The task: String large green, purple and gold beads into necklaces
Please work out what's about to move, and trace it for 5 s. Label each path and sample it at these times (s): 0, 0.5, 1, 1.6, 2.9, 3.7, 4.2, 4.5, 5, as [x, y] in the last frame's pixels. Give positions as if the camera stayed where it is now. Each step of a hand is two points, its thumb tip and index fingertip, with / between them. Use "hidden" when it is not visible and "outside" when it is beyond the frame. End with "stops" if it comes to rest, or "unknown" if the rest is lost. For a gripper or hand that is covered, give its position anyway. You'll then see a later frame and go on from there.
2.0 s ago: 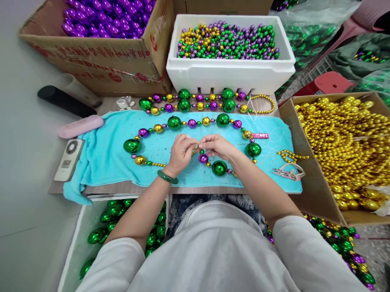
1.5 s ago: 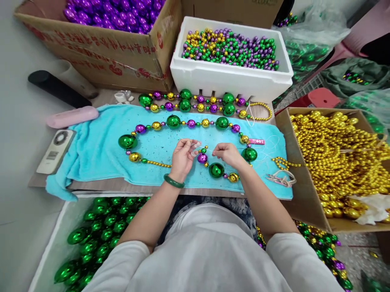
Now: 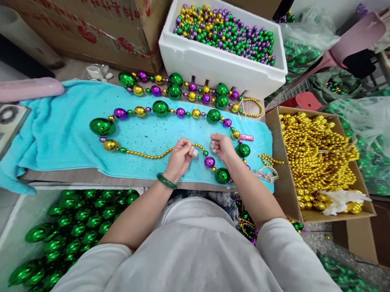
left hand: [194, 140]/[189, 145] [191, 139]/[187, 144] [191, 142]/[188, 146] [198, 149]/[193, 153] [205, 159]/[204, 161] [203, 164]/[200, 164] [199, 156]/[196, 159] stops
right hand: [209, 135]/[217, 137] [207, 136]/[214, 138] [209, 137]/[217, 139] [207, 139]/[215, 139] [208, 137]/[216, 140] [187, 180]/[187, 179] [206, 152]/[202, 148] [209, 141]/[205, 136] [204, 154]/[202, 157]

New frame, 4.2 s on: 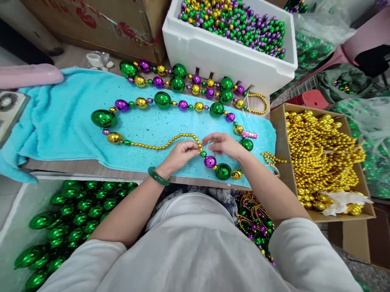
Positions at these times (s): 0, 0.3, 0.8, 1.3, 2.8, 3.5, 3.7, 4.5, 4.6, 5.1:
left hand: [201, 152]/[198, 154] [200, 150]/[197, 153] [199, 149]/[197, 152] [200, 148]/[198, 151] [190, 149]/[193, 151] [182, 124]/[191, 126] [183, 120]/[192, 121] [197, 139]/[197, 136] [196, 138]/[197, 138] [199, 137]/[201, 139]
right hand: [209, 148]/[205, 144] [212, 137]/[208, 132] [206, 149]/[204, 153] [206, 152]/[199, 145] [197, 130]/[206, 133] [203, 137]/[201, 141] [198, 139]/[195, 142] [198, 136]/[198, 138] [200, 135]/[200, 137] [203, 134]/[201, 137]

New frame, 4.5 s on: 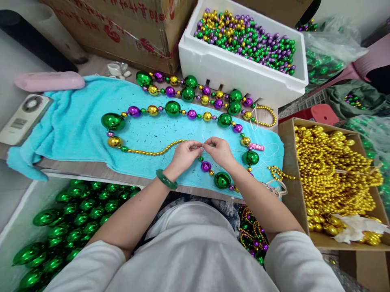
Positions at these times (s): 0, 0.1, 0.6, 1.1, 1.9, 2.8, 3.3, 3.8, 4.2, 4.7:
left hand: [203, 149]/[203, 146] [202, 149]/[203, 148] [205, 148]/[207, 149] [207, 146]/[204, 150] [204, 150]/[204, 149] [200, 149]/[203, 149] [201, 149]/[205, 150] [194, 153]/[197, 155] [190, 149]/[188, 150] [199, 144]/[192, 147]
right hand: [204, 146]/[204, 148] [206, 145]/[206, 147] [210, 145]/[207, 147] [210, 139]/[206, 136] [207, 150]/[205, 150] [206, 150]/[206, 149] [204, 154]/[201, 151] [214, 147]/[217, 146] [208, 142]/[212, 142] [211, 141]/[216, 139]

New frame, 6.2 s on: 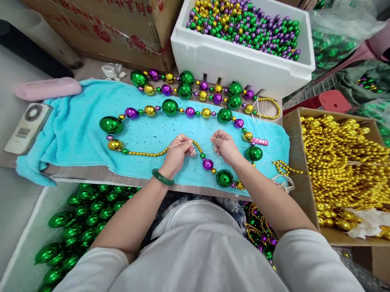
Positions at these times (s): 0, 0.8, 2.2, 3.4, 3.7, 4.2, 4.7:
left hand: [194, 142]/[190, 144] [198, 146]/[194, 148] [210, 145]/[210, 148] [206, 149]/[206, 149] [203, 147]/[206, 147] [201, 147]/[203, 146] [183, 155]/[187, 156]
right hand: [210, 139]/[215, 139] [212, 142]/[218, 141] [214, 137]/[207, 134] [209, 154]/[206, 155] [205, 149]/[203, 147] [210, 150]/[211, 150] [229, 155]/[230, 155]

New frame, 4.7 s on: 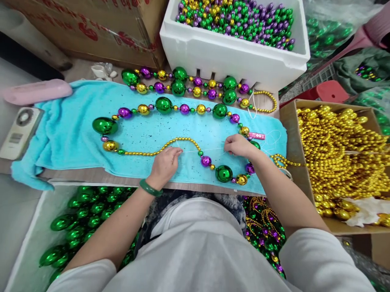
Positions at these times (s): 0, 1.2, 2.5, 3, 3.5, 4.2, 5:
large green, purple and gold bead necklace: [185, 109] [184, 109] [184, 109] [183, 109] [184, 110] [184, 109] [210, 109]
left hand: [180, 152]/[184, 153] [185, 139]/[185, 141] [194, 143]/[191, 147] [191, 139]/[188, 144] [196, 142]/[193, 147] [199, 134]/[202, 134] [227, 155]/[220, 155]
right hand: [226, 150]/[227, 150] [212, 135]/[216, 136] [207, 141]/[213, 139] [207, 140]/[213, 138] [209, 141]/[214, 137] [196, 142]/[199, 145] [233, 122]/[233, 126]

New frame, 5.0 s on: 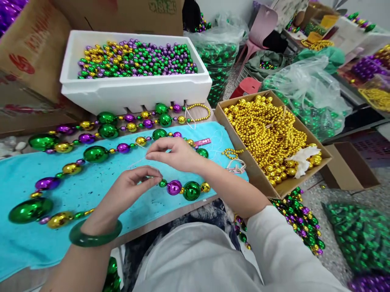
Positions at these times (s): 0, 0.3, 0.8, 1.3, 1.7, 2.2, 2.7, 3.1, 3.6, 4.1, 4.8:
large green, purple and gold bead necklace: [123, 148] [125, 147] [130, 145] [128, 148] [120, 150] [113, 151] [112, 150] [112, 150] [115, 151] [119, 150] [125, 145]
small metal thread snips: [235, 170] [235, 170] [235, 170] [230, 171] [210, 171] [167, 180] [164, 181] [159, 182] [173, 176] [243, 171] hidden
left hand: [162, 178]/[161, 181] [163, 178]/[161, 181] [148, 182]/[148, 187] [152, 172]/[150, 176] [167, 171]/[164, 174] [161, 171]/[161, 175] [162, 173]/[162, 176] [163, 174]/[163, 178] [171, 177]/[171, 180] [163, 174]/[166, 167] [155, 174]/[164, 167]
right hand: [147, 150]/[153, 153] [202, 137]/[199, 138] [212, 140]/[210, 140] [233, 173]/[230, 171] [211, 173]/[212, 171] [171, 181]/[169, 184] [165, 184]/[165, 186] [166, 185]/[166, 187] [180, 174]/[172, 178] [236, 174]/[236, 168] [201, 143]/[199, 141]

